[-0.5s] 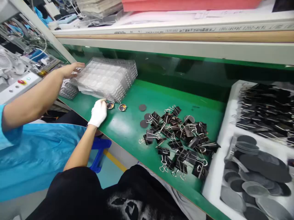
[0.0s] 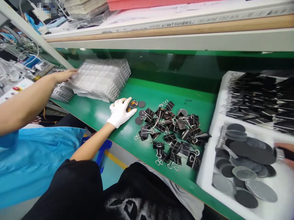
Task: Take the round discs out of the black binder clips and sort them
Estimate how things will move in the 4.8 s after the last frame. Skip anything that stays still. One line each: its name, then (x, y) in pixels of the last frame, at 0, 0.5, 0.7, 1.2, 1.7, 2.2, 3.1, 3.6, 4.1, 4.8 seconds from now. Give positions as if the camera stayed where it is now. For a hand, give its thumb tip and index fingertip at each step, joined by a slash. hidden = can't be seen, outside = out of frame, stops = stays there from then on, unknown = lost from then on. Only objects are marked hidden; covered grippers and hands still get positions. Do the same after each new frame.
round watch case with orange insert: (132, 105) (148, 94) (159, 96) (164, 95) (165, 98) (181, 94) (176, 96) (171, 96) (164, 96) (174, 93)
grey round disc: hidden (278, 126) (229, 99) (166, 95) (166, 97) (182, 93) (176, 95) (171, 95) (164, 96) (175, 94)
black binder clip: hidden hidden hidden hidden hidden hidden (158, 94) (159, 95) (159, 95) (173, 90)
left hand: (135, 109)/(131, 99) (151, 98)/(145, 91) (162, 102)/(157, 96) (164, 101)/(164, 93) (165, 101)/(168, 93) (186, 103)/(176, 104) (163, 68)/(157, 80) (156, 76)/(152, 78) (159, 78)/(152, 78) (167, 104)/(152, 107)

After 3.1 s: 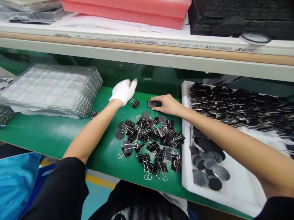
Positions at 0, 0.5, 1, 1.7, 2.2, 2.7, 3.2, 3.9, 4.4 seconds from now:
round watch case with orange insert: (152, 105) (148, 105) (141, 106) (150, 102) (155, 109) (153, 106) (141, 104) (141, 101) (188, 128)
grey round disc: (152, 104) (148, 105) (141, 105) (151, 103) (155, 108) (153, 106) (141, 103) (141, 101) (189, 127)
black binder clip: (136, 104) (136, 104) (136, 104) (148, 99) (157, 105) (159, 104) (147, 102) (146, 101) (203, 132)
black binder clip: hidden hidden hidden hidden (134, 101) (135, 104) (136, 104) (136, 102) (177, 125)
left hand: (136, 80)/(132, 90) (131, 86)/(127, 88) (134, 88)/(127, 88) (146, 115)/(132, 120) (132, 97)/(129, 105) (133, 83)/(128, 87) (129, 87)/(129, 86) (130, 81)/(135, 88) (182, 110)/(172, 120)
right hand: (152, 109)/(147, 102) (148, 109)/(144, 106) (141, 110)/(138, 107) (148, 107)/(147, 94) (155, 105)/(157, 96) (155, 110)/(152, 102) (142, 108)/(141, 101) (141, 105)/(141, 101) (191, 133)/(186, 125)

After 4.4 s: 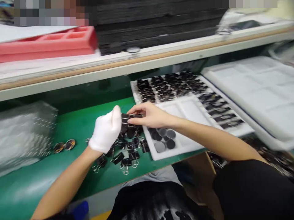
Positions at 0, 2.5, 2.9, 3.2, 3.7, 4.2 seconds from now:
round watch case with orange insert: (58, 147) (72, 147) (82, 136) (109, 122) (114, 119) (127, 106)
grey round disc: hidden hidden (145, 117) (118, 119) (117, 118) (129, 104)
left hand: (119, 109)/(122, 118) (73, 152)/(66, 142) (85, 138)/(80, 127) (113, 124)/(107, 106) (121, 121)/(118, 104) (124, 129)/(119, 131)

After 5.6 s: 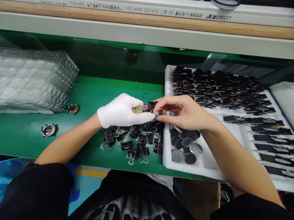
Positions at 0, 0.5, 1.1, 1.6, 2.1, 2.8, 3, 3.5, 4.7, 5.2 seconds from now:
round watch case with orange insert: (158, 114) (166, 102) (180, 82) (176, 87) (160, 101) (171, 88) (166, 91) (134, 91) (122, 91) (122, 92)
grey round disc: (158, 113) (166, 101) (181, 82) (176, 86) (160, 101) (171, 88) (166, 91) (134, 91) (122, 91) (122, 91)
black binder clip: (151, 106) (155, 106) (181, 69) (192, 79) (171, 94) (183, 81) (175, 85) (139, 86) (130, 88) (129, 89)
black binder clip: hidden hidden hidden (155, 89) (155, 93) (152, 94) (127, 85) (118, 95) stops
left hand: (151, 116)/(132, 114) (148, 113)/(133, 117) (151, 101)/(143, 103) (148, 88)/(139, 99) (143, 95)/(134, 104) (148, 101)/(132, 107) (128, 87)/(115, 97) (117, 64)/(113, 75) (114, 77)/(116, 74) (114, 77)/(116, 75)
right hand: (155, 120)/(154, 115) (163, 105)/(160, 99) (175, 82)/(176, 80) (177, 86)/(174, 86) (161, 107)/(168, 91) (170, 85)/(177, 81) (164, 90)/(175, 81) (131, 89)/(134, 87) (125, 96)/(120, 88) (124, 96)/(118, 90)

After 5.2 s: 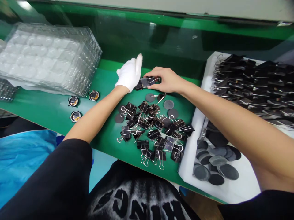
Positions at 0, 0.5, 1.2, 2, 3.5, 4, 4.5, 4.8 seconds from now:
round watch case with orange insert: (145, 82) (144, 82) (149, 77) outside hidden hidden hidden hidden
grey round disc: (145, 82) (144, 82) (150, 75) outside hidden hidden hidden hidden
black binder clip: (154, 80) (154, 80) (159, 78) outside hidden hidden hidden hidden
black binder clip: (139, 85) (138, 85) (141, 76) outside hidden hidden hidden hidden
round watch case with orange insert: (76, 116) (76, 116) hidden hidden (77, 116) (101, 119) (145, 110) (198, 115)
grey round disc: hidden hidden hidden hidden hidden hidden (234, 128) (215, 117)
left hand: (139, 62)/(140, 60) (139, 61)/(140, 60) (131, 58)/(132, 75) (149, 105)/(162, 96) (87, 117)/(74, 104) (107, 121)/(95, 103) (145, 110)/(147, 77) (185, 113)/(224, 84)
right hand: (146, 88)/(141, 79) (147, 88)/(141, 80) (154, 68)/(147, 76) outside unknown

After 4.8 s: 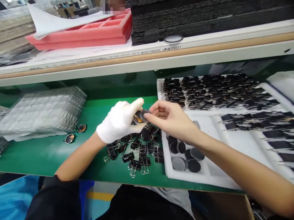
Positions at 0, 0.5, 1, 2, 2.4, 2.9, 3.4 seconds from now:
round watch case with orange insert: (139, 117) (143, 116) (152, 104) (149, 116) (155, 106) (155, 108) (171, 91)
grey round disc: (145, 115) (144, 115) (152, 104) (149, 115) (156, 105) (155, 108) (171, 90)
black binder clip: hidden hidden (132, 115) (144, 108) (143, 109) (149, 113) (170, 98)
left hand: (143, 119)/(145, 98) (147, 119)/(148, 100) (135, 116)/(129, 115) (143, 122)/(127, 121) (140, 119)/(126, 121) (147, 124)/(132, 126) (137, 130)/(134, 127)
right hand: (140, 120)/(149, 115) (142, 116)/(147, 109) (150, 104)/(153, 100) (147, 121)/(147, 115) (152, 108)/(152, 103) (151, 111)/(151, 105) (168, 85)/(164, 92)

